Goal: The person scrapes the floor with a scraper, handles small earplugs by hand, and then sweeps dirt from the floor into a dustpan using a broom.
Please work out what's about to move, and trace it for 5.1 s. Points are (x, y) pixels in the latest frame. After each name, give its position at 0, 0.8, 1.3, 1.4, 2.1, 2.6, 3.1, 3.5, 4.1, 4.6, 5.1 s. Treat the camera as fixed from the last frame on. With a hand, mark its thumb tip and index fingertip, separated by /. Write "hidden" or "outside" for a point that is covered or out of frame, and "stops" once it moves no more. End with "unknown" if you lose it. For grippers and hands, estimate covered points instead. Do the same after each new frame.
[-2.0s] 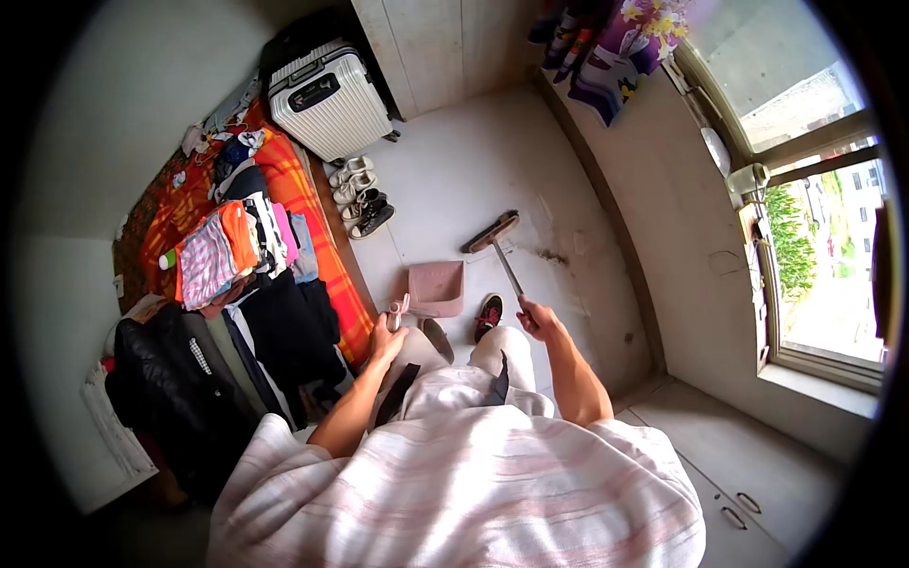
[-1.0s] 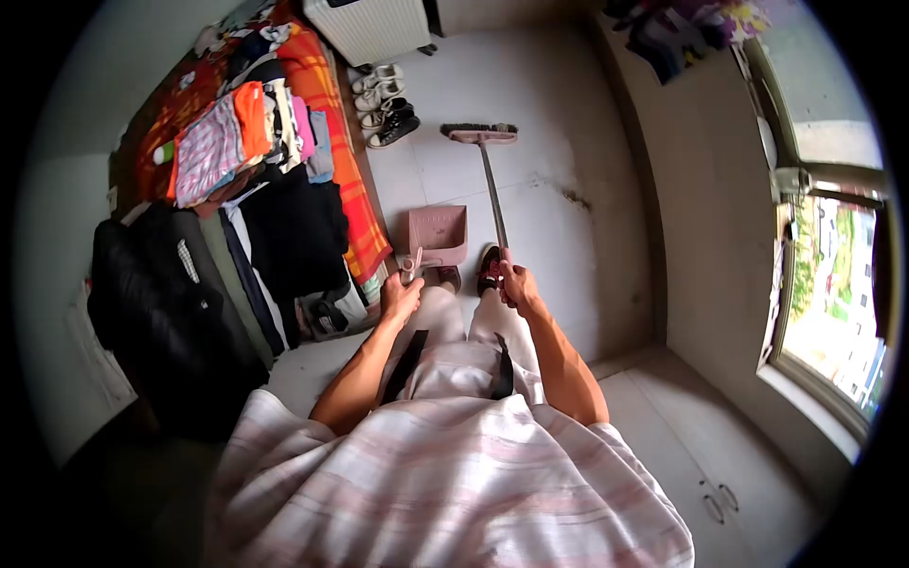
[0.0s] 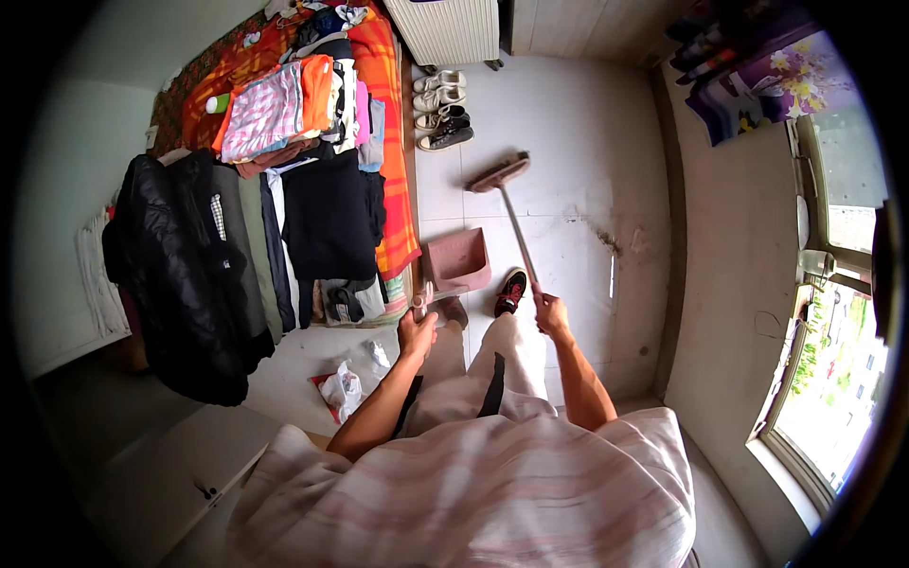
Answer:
pink broom with metal handle: (507, 200) (491, 212) (446, 176) (450, 178) (461, 190) (547, 243) (484, 193) (569, 233) (606, 202) (592, 163) (593, 177)
pink long-handled dustpan: (456, 261) (415, 249) (419, 254) (421, 254) (437, 257) (445, 265) (466, 261) (475, 253) (492, 203) (490, 163) (495, 212)
left hand: (434, 314)/(428, 317) (398, 309)/(394, 308) (391, 315)/(389, 315) (394, 314)/(392, 314) (407, 319)/(404, 314) (417, 318)/(414, 313) (427, 317)/(425, 315) (423, 290)/(420, 291) (435, 223)/(430, 225) (431, 186)/(429, 193) (436, 241)/(433, 245)
right hand: (534, 289)/(534, 299) (501, 293)/(501, 307) (447, 238)/(445, 257) (456, 251)/(458, 267) (476, 268)/(478, 275) (561, 332)/(561, 335) (513, 268)/(516, 270) (581, 319)/(580, 323) (607, 312)/(609, 306) (608, 268)/(608, 265) (607, 282)/(607, 280)

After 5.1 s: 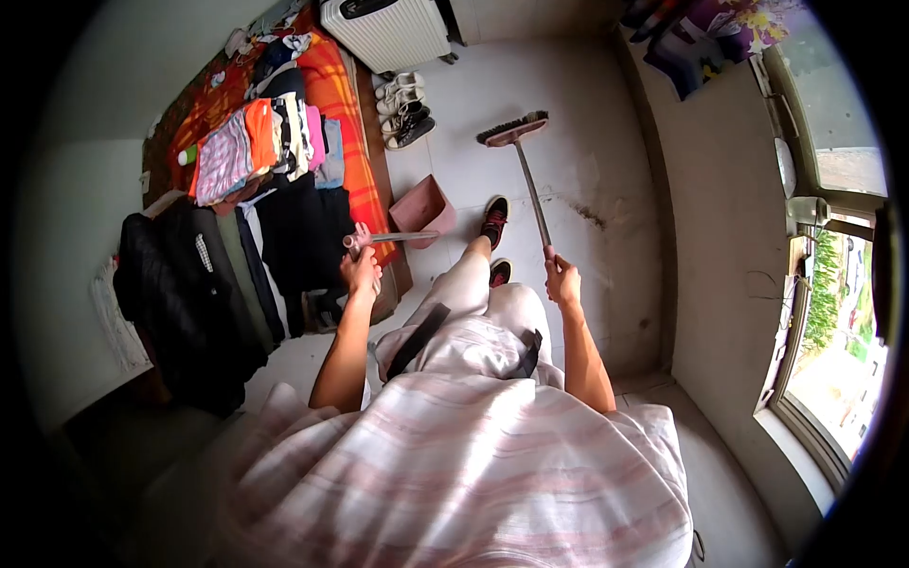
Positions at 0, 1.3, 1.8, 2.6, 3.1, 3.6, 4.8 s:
pink broom with metal handle: (521, 158) (447, 213) (399, 215) (399, 199) (498, 221) (410, 191) (529, 198)
pink long-handled dustpan: (422, 212) (397, 273) (396, 275) (399, 253) (416, 267) (422, 258) (456, 180)
left hand: (370, 247)/(369, 251) (383, 330)/(381, 330) (381, 340)/(379, 336) (387, 326)/(384, 324) (385, 330)/(383, 326) (391, 332)/(389, 332) (382, 224)/(379, 227)
right hand: (550, 261)/(554, 259) (512, 286)/(513, 282) (460, 242)/(462, 240) (451, 216)/(462, 219) (557, 295)/(559, 289) (462, 215)/(464, 214) (551, 275)/(552, 284)

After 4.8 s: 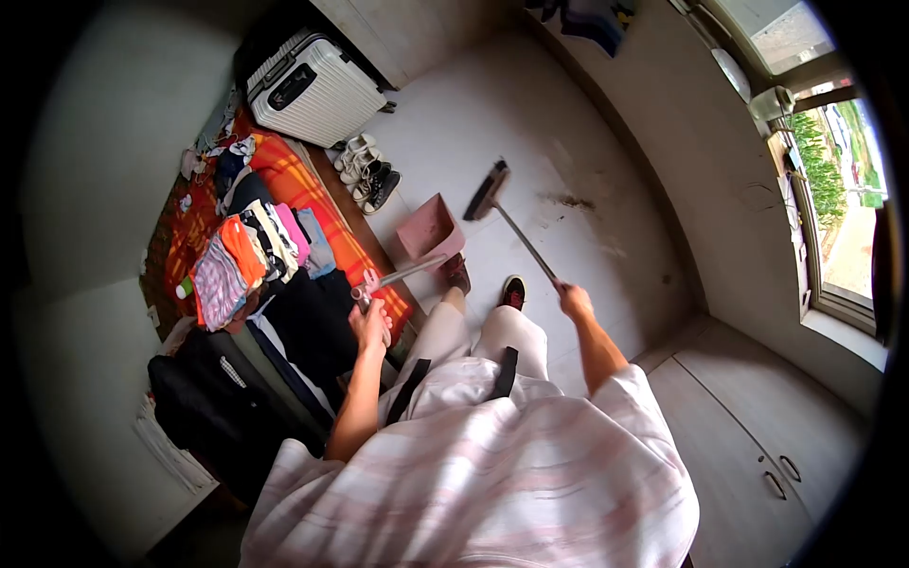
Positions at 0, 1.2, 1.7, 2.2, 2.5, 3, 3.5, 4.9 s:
pink broom with metal handle: (507, 217) (515, 201) (505, 101) (575, 191) (597, 183) (595, 155) (604, 148) (630, 142)
pink long-handled dustpan: (430, 233) (386, 182) (440, 153) (489, 136) (505, 140) (536, 139) (521, 100) (566, 97)
left hand: (379, 299)/(378, 302) (351, 232)/(350, 234) (387, 200)/(384, 202) (426, 176)/(422, 179) (451, 171)/(448, 173) (461, 164)/(457, 166) (475, 124)/(472, 126) (505, 107)/(501, 108)
right hand: (555, 281)/(560, 288) (543, 286)/(544, 291) (535, 172)/(538, 178) (591, 276)/(591, 283) (618, 270)/(620, 273) (599, 232)/(598, 245) (616, 222)/(617, 230) (623, 204)/(618, 217)

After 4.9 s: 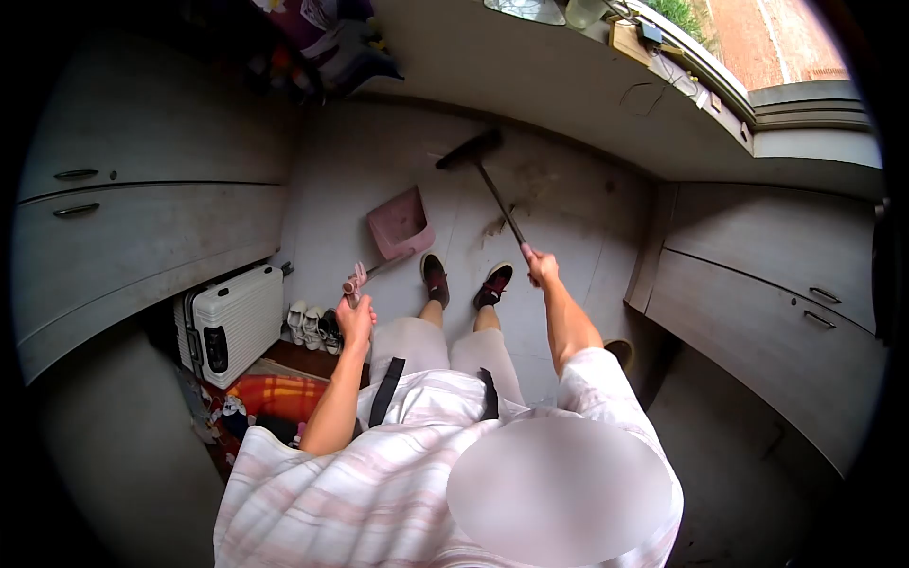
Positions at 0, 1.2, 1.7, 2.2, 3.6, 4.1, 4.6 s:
pink broom with metal handle: (484, 175) (570, 195) (587, 202) (584, 196) (512, 231) (489, 185) (548, 209)
pink long-handled dustpan: (399, 224) (516, 236) (526, 237) (515, 245) (397, 285) (368, 286) (385, 263)
left hand: (367, 297)/(366, 297) (470, 302)/(467, 303) (484, 301)/(480, 302) (474, 310)/(471, 309) (378, 334)/(376, 336) (360, 310)/(358, 312) (364, 297)/(362, 300)
right hand: (524, 245)/(528, 250) (583, 263)/(585, 262) (588, 262)/(585, 267) (596, 250)/(591, 254) (528, 306)/(531, 324) (573, 343)/(585, 338) (576, 262)/(581, 278)

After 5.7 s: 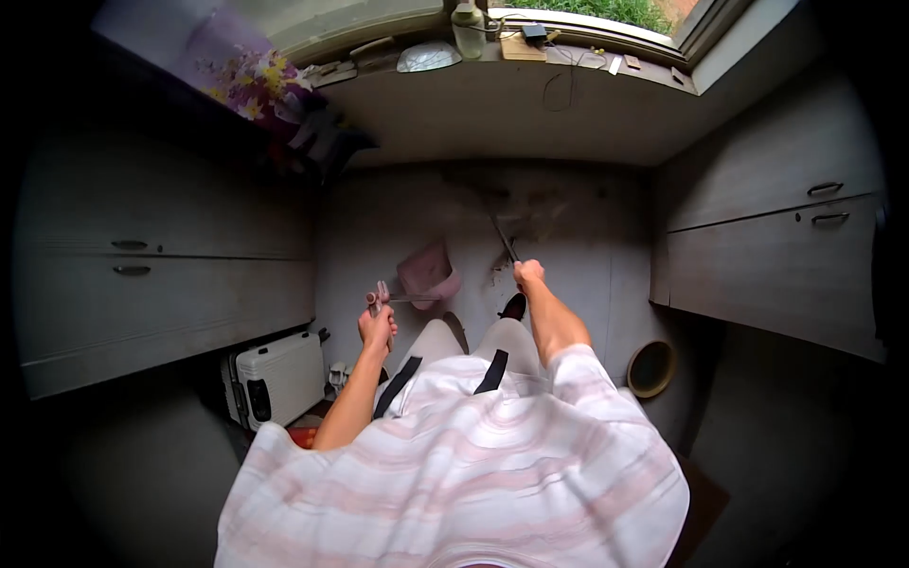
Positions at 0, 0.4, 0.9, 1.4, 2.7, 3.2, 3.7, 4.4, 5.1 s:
pink broom with metal handle: (494, 219) (553, 222) (573, 220) (589, 276) (652, 215) (679, 232) (697, 191) (668, 201) (644, 229)
pink long-handled dustpan: (429, 274) (452, 251) (501, 255) (508, 267) (556, 263) (587, 245) (611, 243) (582, 234) (554, 223)
left hand: (390, 308)/(389, 309) (416, 308)/(414, 309) (439, 307)/(436, 307) (470, 291)/(467, 290) (500, 272)/(496, 272) (537, 260)/(534, 260) (545, 265)/(543, 264) (535, 260)/(532, 260) (502, 255)/(499, 254)
right hand: (518, 265)/(524, 281) (602, 317)/(612, 325) (597, 259)/(601, 274) (577, 395)/(579, 407) (623, 315)/(607, 335) (641, 391)/(628, 404) (681, 324)/(673, 336) (667, 275)/(662, 289) (639, 306)/(631, 320)

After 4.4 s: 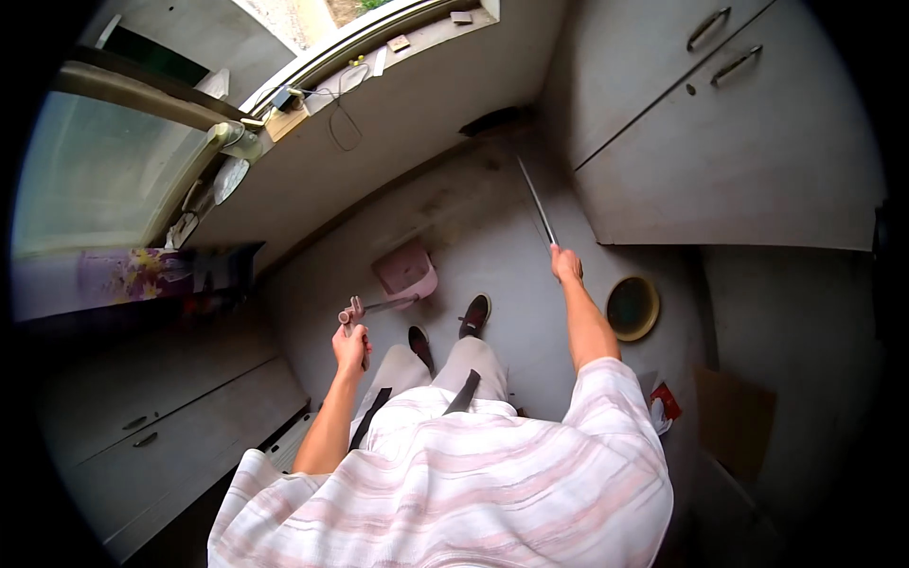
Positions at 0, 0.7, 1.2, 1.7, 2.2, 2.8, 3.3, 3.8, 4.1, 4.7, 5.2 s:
pink broom with metal handle: (520, 162) (489, 218) (375, 219) (412, 196) (382, 234) (449, 311) (591, 347) (575, 261) (545, 295) (555, 211) (502, 265)
pink long-handled dustpan: (406, 274) (367, 284) (333, 313) (311, 306) (331, 314) (357, 325) (386, 337) (418, 312) (401, 295) (402, 286) (375, 300)
left hand: (364, 329)/(362, 329) (335, 338)/(334, 337) (318, 349)/(317, 348) (309, 362)/(308, 360) (312, 351)/(311, 350) (332, 354)/(329, 351) (365, 348)/(362, 349) (368, 342)/(366, 342) (383, 333)/(380, 334) (366, 332)/(364, 331) (335, 351)/(335, 351)
right hand: (553, 245)/(560, 260) (520, 304)/(518, 323) (419, 308)/(423, 325) (419, 220)/(418, 229) (411, 300)/(412, 315) (484, 422)/(489, 421) (571, 494)/(582, 483) (584, 321)/(586, 320) (580, 386)/(583, 381) (574, 280)/(576, 276) (535, 336)/(543, 327)

